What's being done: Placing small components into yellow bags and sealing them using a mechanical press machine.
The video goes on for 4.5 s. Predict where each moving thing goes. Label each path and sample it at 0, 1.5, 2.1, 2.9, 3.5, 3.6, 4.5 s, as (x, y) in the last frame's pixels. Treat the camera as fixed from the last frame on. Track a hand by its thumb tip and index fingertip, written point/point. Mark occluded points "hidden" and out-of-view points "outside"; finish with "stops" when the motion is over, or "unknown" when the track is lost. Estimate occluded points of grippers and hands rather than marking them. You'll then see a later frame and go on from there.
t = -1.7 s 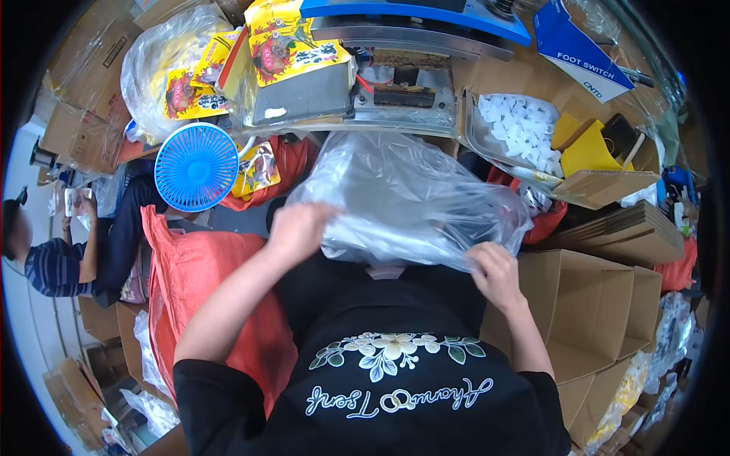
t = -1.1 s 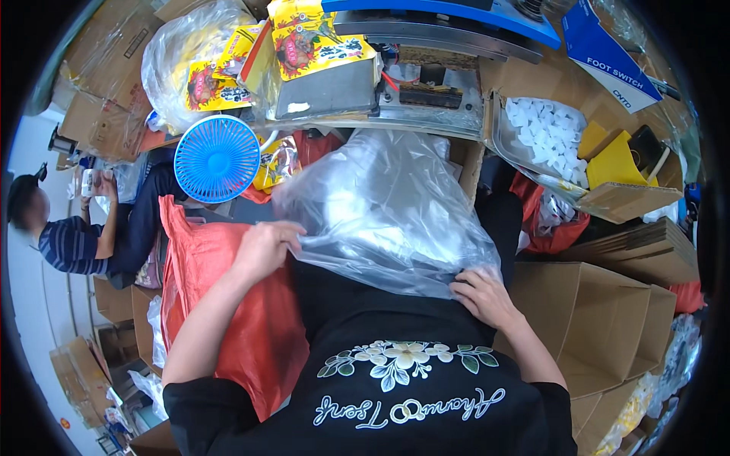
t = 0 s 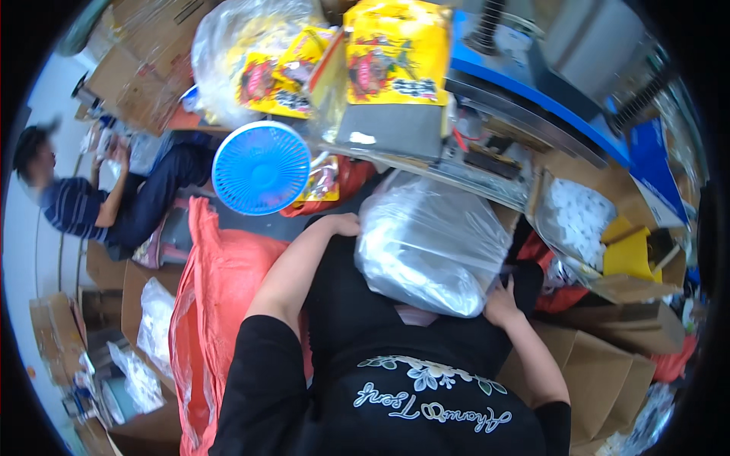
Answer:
clear plastic liner bag: (431, 244) (465, 257) (457, 261) (447, 252) (437, 273) (414, 267) (412, 233)
left hand: (364, 235)/(363, 230) (439, 163)/(438, 154) (436, 139)/(427, 132) (442, 158)/(426, 152) (453, 171)/(439, 155) (426, 187)/(416, 168) (416, 260)/(415, 254)
right hand: (481, 304)/(478, 280) (535, 233)/(538, 231) (536, 232)/(533, 233) (489, 250)/(488, 241) (453, 280)/(456, 274) (424, 267)/(428, 258) (440, 249)/(443, 241)

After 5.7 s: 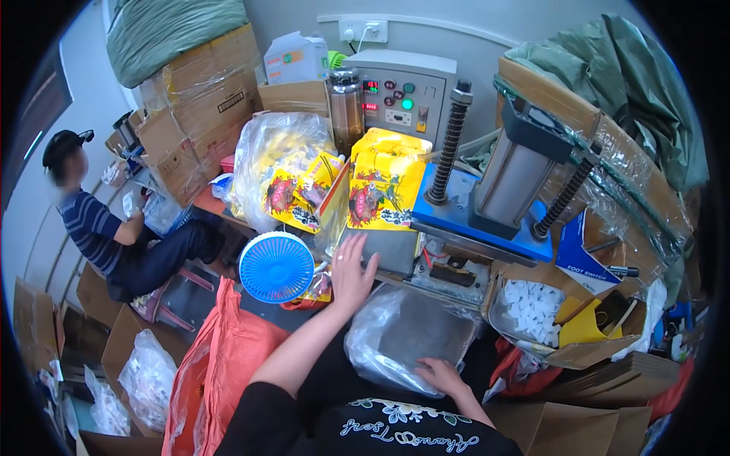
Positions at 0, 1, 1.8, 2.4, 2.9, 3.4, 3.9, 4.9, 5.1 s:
bundle of yellow pouches: hidden hidden (222, 387) (211, 383) (225, 374) (225, 369) (168, 367) (437, 364) (404, 379)
left hand: (375, 255)/(365, 235) (235, 400)/(231, 391) (241, 389)/(203, 391) (217, 389)/(226, 384) (226, 349)/(233, 344) (226, 346)/(228, 343) (164, 376)/(158, 369) (357, 350)/(360, 352) (392, 355)/(402, 325)
right hand: (417, 370)/(419, 361) (420, 364)/(418, 360) (418, 360)/(417, 357) (416, 360)/(414, 358) (415, 360)/(413, 358) (415, 360)/(413, 358) (415, 359)/(414, 357) (457, 363)/(451, 345) (423, 370)/(417, 354)

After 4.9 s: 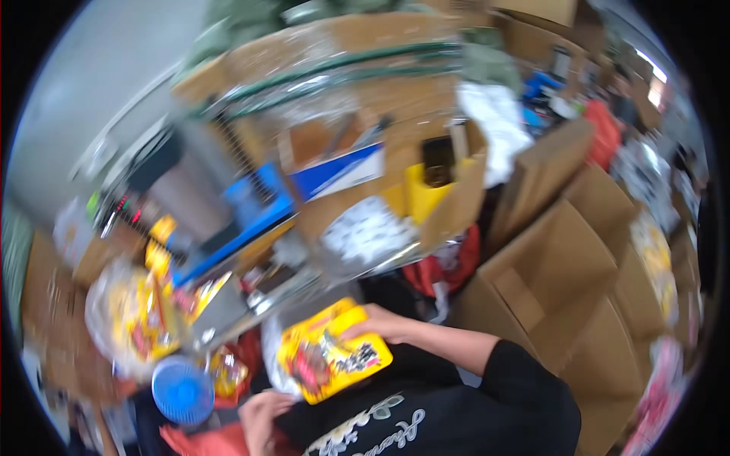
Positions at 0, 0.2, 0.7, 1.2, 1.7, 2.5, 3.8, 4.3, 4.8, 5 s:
bundle of yellow pouches: (333, 350) (331, 380) (313, 364) (334, 380) (330, 385) (342, 336) (344, 346) (336, 351) (278, 349) (274, 358)
left hand: (273, 393)/(282, 391) (302, 372)/(291, 343) (303, 372)/(303, 363) (311, 372)/(329, 365) (340, 383)/(331, 352) (287, 343)/(305, 324) (310, 374)/(321, 357) (310, 377)/(305, 350) (287, 371)/(236, 365) (288, 371)/(238, 371)
right hand: (344, 336)/(331, 325) (326, 365)/(316, 355) (331, 358)/(316, 326) (335, 361)/(305, 324) (335, 395)/(307, 333) (356, 317)/(349, 304) (364, 279)/(340, 287) (372, 288)/(348, 285) (323, 359)/(313, 348) (314, 370)/(310, 364)

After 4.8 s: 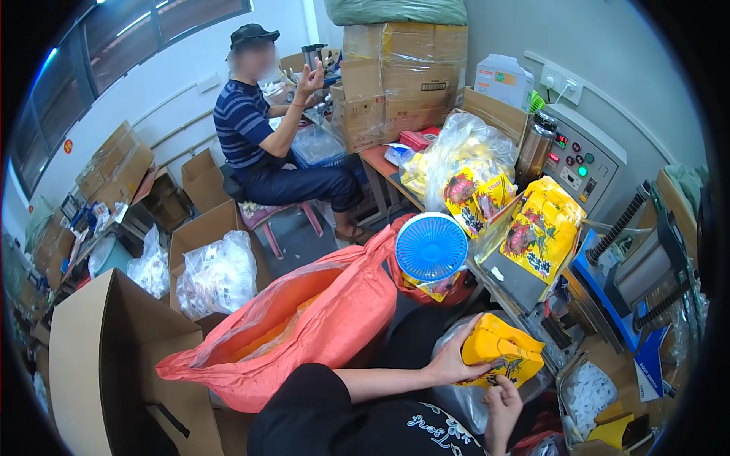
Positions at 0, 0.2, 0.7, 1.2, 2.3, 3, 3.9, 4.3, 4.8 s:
bundle of yellow pouches: (502, 351) (497, 351) (485, 358) (475, 352) (545, 237) (541, 236) (546, 242) (540, 242) (538, 244)
left hand: (490, 367)/(482, 312) (485, 365)/(473, 314) (468, 363)/(468, 317) (446, 345)/(449, 323) (531, 236)/(529, 212) (519, 263)/(499, 221) (510, 263)/(509, 227) (535, 259)/(552, 243) (536, 267)/(555, 254)
right hand: (489, 390)/(497, 378) (478, 383)/(481, 378) (530, 408)/(530, 412) (619, 444)/(621, 443) (507, 385)/(510, 383) (485, 303)/(503, 274) (484, 307)/(503, 278) (483, 307)/(500, 278) (538, 360)/(551, 344)

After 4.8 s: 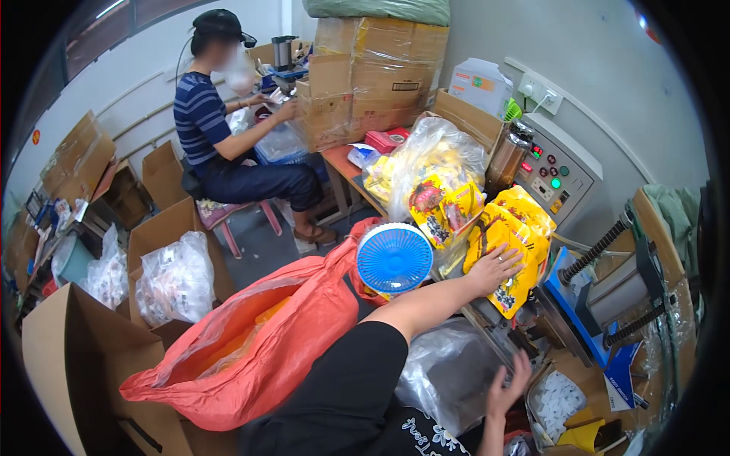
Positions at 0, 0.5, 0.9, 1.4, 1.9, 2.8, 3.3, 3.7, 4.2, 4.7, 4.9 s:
yellow printed pouch: hidden hidden hidden hidden (501, 337) (505, 366) (511, 359) stops
yellow printed pouch: hidden hidden hidden hidden hidden (505, 267) (505, 267) (507, 319) (505, 372) (522, 364) (520, 354)
small white plastic spout: hidden hidden hidden hidden hidden hidden hidden (547, 386) (513, 369) hidden hidden
left hand: (502, 276)/(521, 264) (500, 278)/(522, 266) (487, 273)/(505, 263) (488, 309)/(501, 283) (484, 340)/(483, 337) (507, 354)/(503, 358) (494, 316)/(499, 292) (474, 322)/(476, 320) (472, 378)/(465, 379) (513, 357)/(511, 358) (511, 331)/(505, 319)
right hand: (505, 369)/(517, 354) (554, 389)/(561, 382) (548, 384)/(556, 377) (561, 385)/(569, 381) (549, 388)/(556, 384) (548, 380)/(551, 378) (540, 388)/(547, 379) (547, 386)/(554, 382) (510, 372)/(518, 366) (539, 406)/(546, 398) (540, 395)/(546, 388)

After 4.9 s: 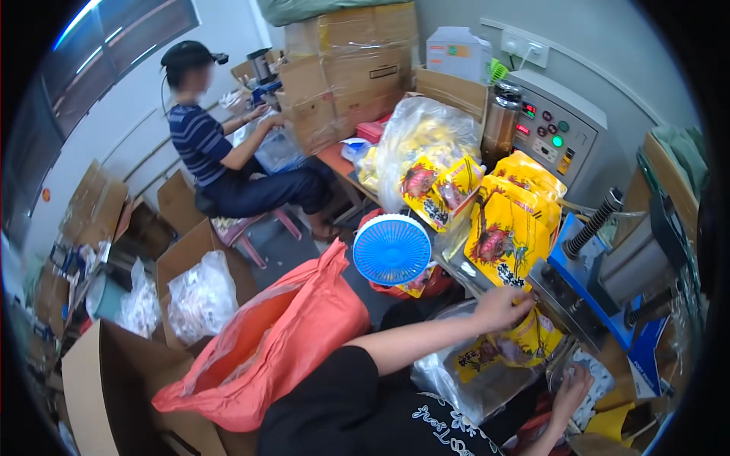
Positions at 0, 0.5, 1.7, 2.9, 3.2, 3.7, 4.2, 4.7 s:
yellow printed pouch: (509, 242) (501, 250) (469, 361) (469, 361) (469, 361) (469, 361) hidden hidden
yellow printed pouch: hidden hidden (497, 244) (520, 341) (523, 342) (523, 342) hidden hidden
yellow printed pouch: hidden hidden hidden (506, 246) (506, 246) (502, 247) (503, 360) (526, 349)
small white plastic spout: hidden hidden hidden hidden hidden (580, 370) (528, 362) hidden
left hand: (528, 310)/(522, 297) (500, 321)/(498, 315) (514, 305)/(515, 284) (523, 326)/(520, 329) (531, 319)/(526, 316) (488, 298)/(493, 289) (490, 361)/(491, 356) (528, 334)/(525, 339)
right hand: (567, 375)/(574, 367) (570, 367)/(578, 364) (563, 378)/(568, 372) (569, 361)/(578, 352) (576, 360)/(583, 351) (572, 373)/(582, 364) (529, 367)/(536, 356) (574, 378)/(582, 371)

